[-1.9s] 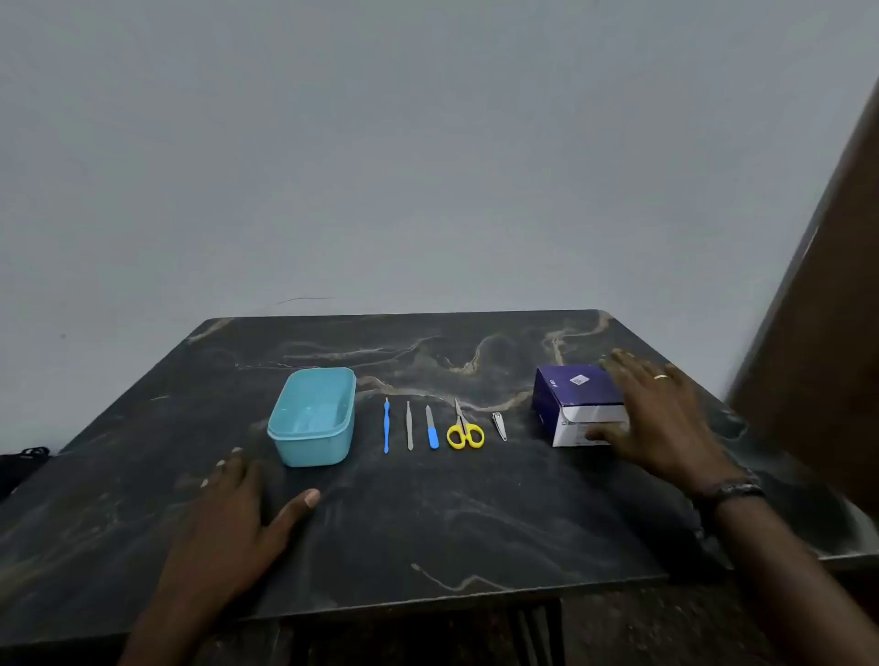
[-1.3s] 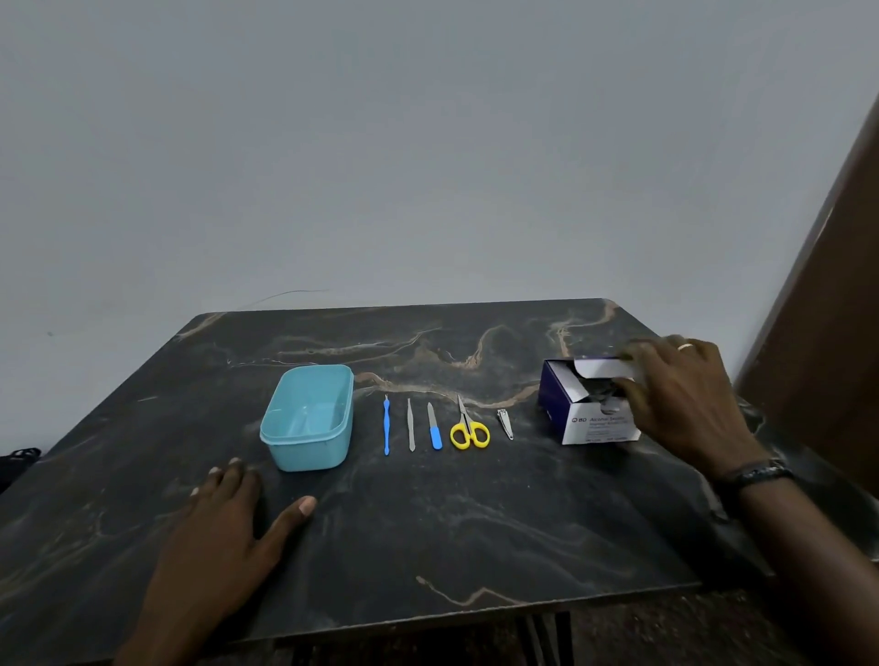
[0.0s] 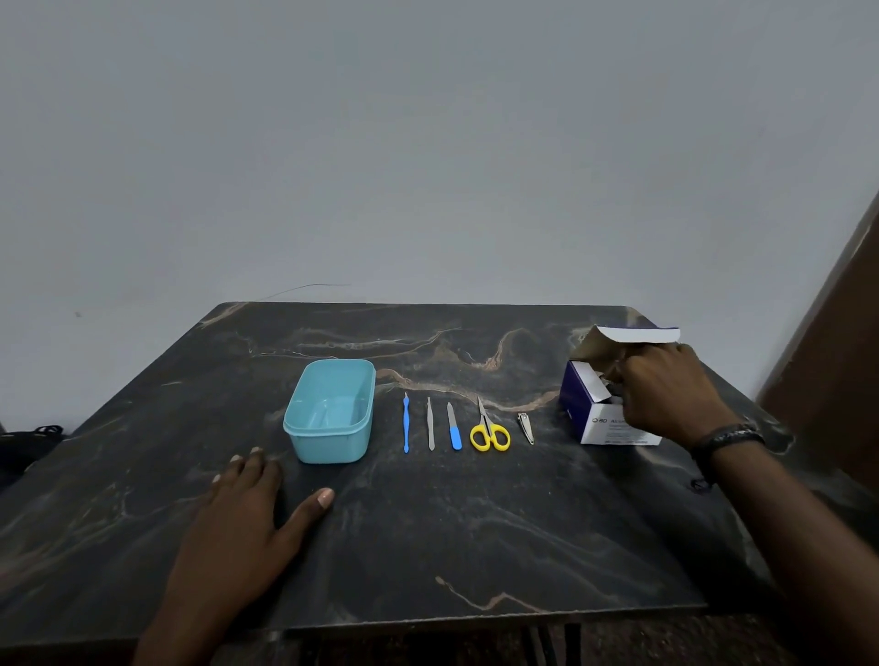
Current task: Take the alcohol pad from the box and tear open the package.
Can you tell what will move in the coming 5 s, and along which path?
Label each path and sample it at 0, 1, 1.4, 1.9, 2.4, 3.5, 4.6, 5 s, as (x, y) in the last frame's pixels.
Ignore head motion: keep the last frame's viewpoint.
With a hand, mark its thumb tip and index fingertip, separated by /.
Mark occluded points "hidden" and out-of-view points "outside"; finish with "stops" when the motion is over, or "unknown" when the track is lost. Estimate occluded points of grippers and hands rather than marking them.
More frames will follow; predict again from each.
small white printed packet: hidden (590, 417) (502, 464) (441, 490) (418, 483) (423, 490) stops
left hand: (325, 495)/(289, 473) (326, 495)/(286, 477) (279, 471)/(271, 455) (430, 488)/(444, 465) (416, 470)/(430, 468) (407, 476)/(432, 470) (389, 503)/(437, 464) (390, 505)/(436, 467)
right hand: (638, 392)/(624, 379) (616, 408)/(602, 404) (513, 462)/(505, 455) (453, 487)/(435, 488) (455, 469)/(449, 471) (448, 481)/(441, 487) (441, 487)/(428, 476) (444, 487)/(435, 486)

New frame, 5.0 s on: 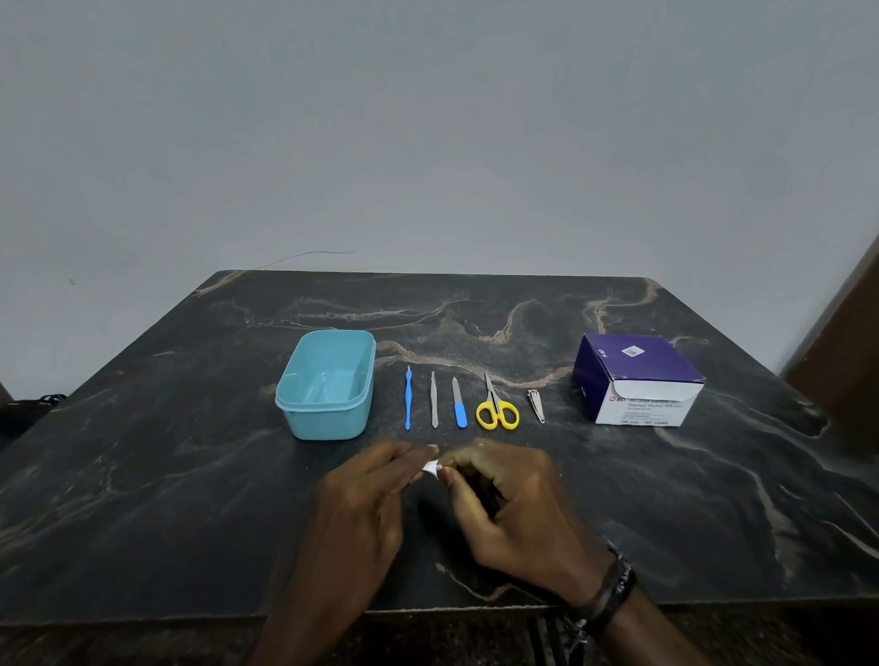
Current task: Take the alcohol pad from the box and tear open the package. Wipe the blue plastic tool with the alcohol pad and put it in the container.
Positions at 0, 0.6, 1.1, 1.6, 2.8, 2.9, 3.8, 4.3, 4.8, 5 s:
small white printed packet: (431, 468) (414, 453) (427, 460) (494, 322) (532, 346) (532, 346) (532, 346) (532, 346) hidden hidden
white alcohol pad: hidden (462, 453) hidden hidden hidden hidden (488, 371) (504, 361) (524, 335) (517, 335)
slim blue plastic tool: (408, 398) (408, 398) (408, 398) (408, 398) (408, 398) (408, 398) (441, 359) (460, 335) (503, 367) (507, 370)
left hand: (388, 485)/(438, 446) (381, 465)/(411, 424) (408, 455)/(425, 434) (423, 464)/(429, 441) (404, 450)/(410, 451) (403, 450)/(409, 450) (412, 386)/(415, 386) (460, 336)/(453, 354) (504, 369)/(505, 383) (506, 374)/(506, 385)
right hand: (446, 467)/(436, 466) (472, 421)/(465, 448) (451, 449)/(439, 467) (523, 323)/(518, 344) (550, 311)/(543, 306) (528, 311)/(515, 305) (495, 372)/(491, 371) (507, 357)/(506, 360) (528, 338)/(520, 333) (526, 338)/(513, 333)

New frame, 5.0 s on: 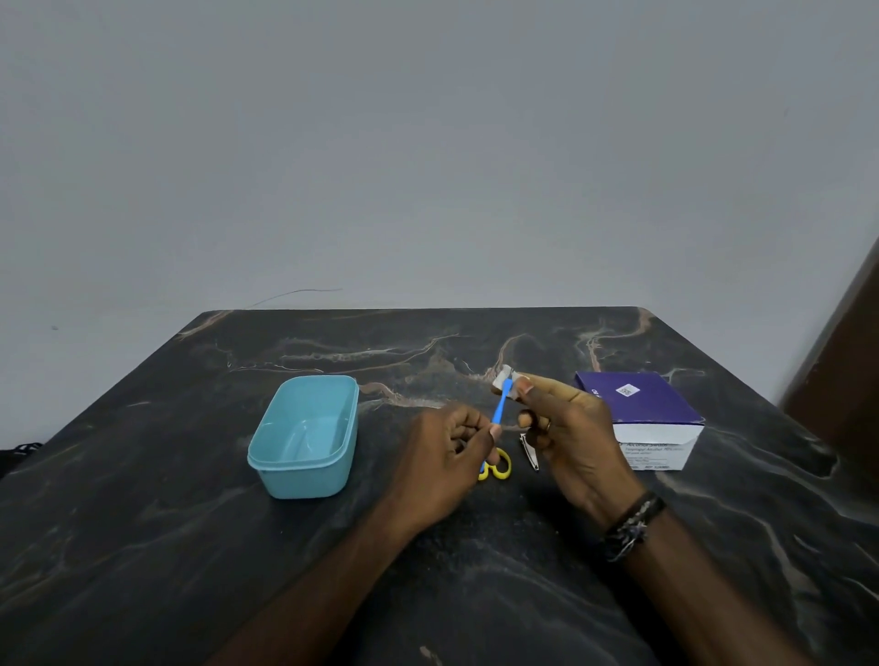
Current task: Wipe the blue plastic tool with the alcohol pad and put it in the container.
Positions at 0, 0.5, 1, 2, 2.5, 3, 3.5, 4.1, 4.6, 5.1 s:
white alcohol pad: (505, 380) (507, 377) (518, 380) (524, 376) (530, 377) (528, 373) (522, 377) (516, 388) (464, 447) (474, 493)
slim blue plastic tool: (497, 417) (496, 410) (502, 417) (501, 415) (502, 418) (498, 409) (498, 411) (471, 392) (444, 393) (440, 393)
left hand: (495, 424)/(496, 434) (493, 421)/(492, 430) (499, 428)/(497, 437) (498, 428)/(496, 437) (496, 429)/(495, 435) (492, 417)/(491, 428) (494, 420)/(493, 431) (458, 384)/(458, 384) (442, 376)/(448, 384) (438, 376)/(442, 383)
right hand: (515, 384)/(502, 378) (515, 387)/(505, 375) (519, 380)/(501, 385) (523, 376)/(510, 379) (528, 376)/(516, 381) (530, 373)/(511, 376) (526, 375)/(506, 376) (516, 384)/(500, 391) (463, 438)/(453, 458) (469, 435)/(457, 450)

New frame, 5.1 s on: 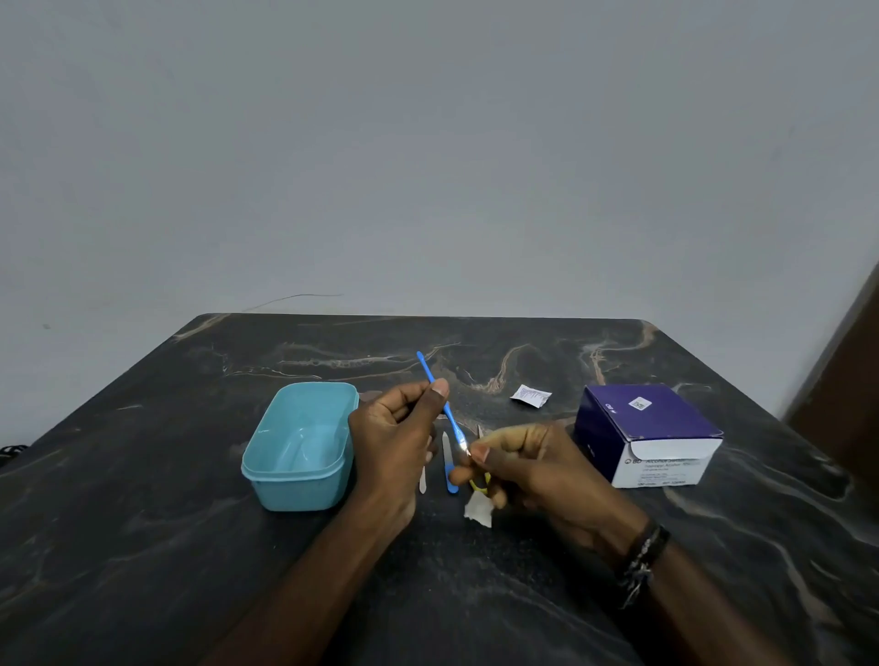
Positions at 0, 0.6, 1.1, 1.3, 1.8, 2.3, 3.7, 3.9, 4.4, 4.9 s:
white alcohol pad: (478, 509) (477, 511) (485, 450) (483, 451) (480, 453) (476, 457) (498, 417) (500, 417) (498, 415) (518, 402)
slim blue plastic tool: (444, 404) (445, 409) (453, 411) (454, 413) (452, 412) (458, 411) (501, 401) (504, 403) (503, 408) (514, 412)
left hand: (442, 385)/(446, 393) (443, 386)/(444, 397) (452, 392)/(452, 398) (454, 393)/(454, 398) (451, 393)/(450, 396) (461, 397)/(460, 401) (511, 441)/(505, 451) (511, 443)/(506, 456) (508, 444)/(499, 458) (512, 449)/(504, 467)
right hand: (473, 448)/(460, 464) (473, 511)/(473, 495) (485, 445)/(486, 450) (486, 439)/(483, 454) (484, 433)/(478, 451) (473, 452)/(479, 429) (499, 416)/(502, 394) (500, 412)/(504, 387) (497, 416)/(504, 389) (512, 404)/(518, 384)

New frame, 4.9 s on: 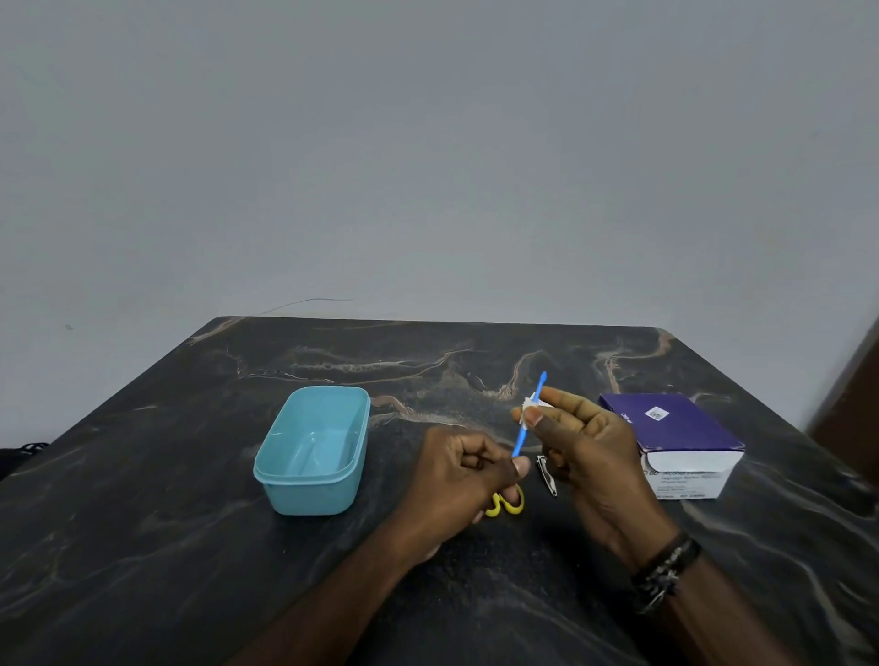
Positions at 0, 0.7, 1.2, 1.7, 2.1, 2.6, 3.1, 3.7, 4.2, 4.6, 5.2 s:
white alcohol pad: (532, 409) (556, 394) (547, 394) (543, 399) (543, 405) (506, 429) (486, 459) (477, 490) (487, 464) (482, 496) (495, 461)
slim blue plastic tool: (527, 419) (543, 423) (536, 417) (530, 419) (506, 403) (458, 408) (457, 418) (474, 438) (489, 455) (447, 407) (330, 434)
left hand: (525, 457)/(516, 475) (533, 460)/(526, 475) (526, 452)/(522, 463) (515, 441)/(514, 449) (480, 402)/(478, 415) (430, 378)/(438, 386) (441, 379)/(450, 384) (472, 397)/(477, 404) (488, 405)/(495, 418) (436, 362)/(442, 368) (343, 391)/(318, 381)
right hand: (525, 411)/(531, 391) (554, 392)/(566, 374) (545, 397)/(556, 376) (542, 401)/(552, 379) (544, 400)/(556, 382) (507, 428)/(517, 405) (487, 458)/(493, 424) (468, 481)/(472, 436) (482, 458)/(489, 421) (474, 486)/(478, 447) (495, 451)/(499, 427)

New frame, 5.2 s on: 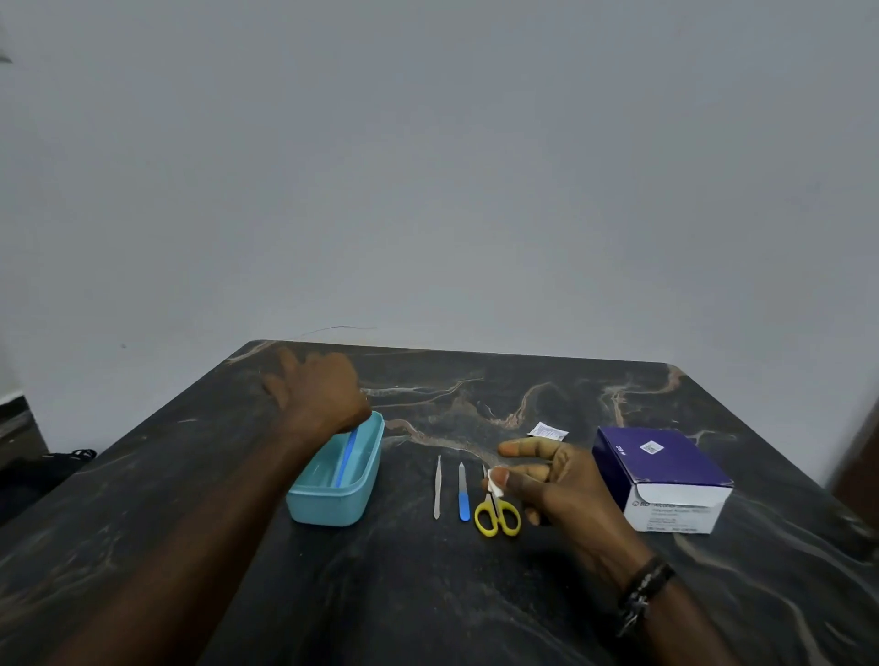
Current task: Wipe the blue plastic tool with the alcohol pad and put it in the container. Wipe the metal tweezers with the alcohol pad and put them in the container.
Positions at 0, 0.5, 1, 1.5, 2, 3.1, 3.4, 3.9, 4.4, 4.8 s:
white alcohol pad: (493, 482) (491, 479) (517, 451) (514, 452) (526, 446) (529, 438) (523, 441) (520, 447) stops
slim blue plastic tool: (347, 450) (355, 458) (361, 465) stops
metal tweezers: (438, 488) (438, 488) (456, 470) (474, 453) (491, 436) (507, 451) (509, 455) stops
left hand: (360, 413)/(339, 402) (348, 446)/(343, 421) (462, 438)/(454, 437) (440, 471)/(439, 467) (492, 443)/(489, 446) (510, 470)/(506, 454) (513, 475)/(511, 459) (513, 479)/(520, 462) stops
right hand: (493, 473)/(498, 452) (490, 469)/(496, 469) (518, 448)/(519, 437) (515, 452)/(509, 443) (525, 444)/(518, 440) (532, 437)/(526, 433) (527, 440)/(518, 437) (524, 443)/(514, 451) (531, 439)/(520, 441) (523, 445)/(512, 453)

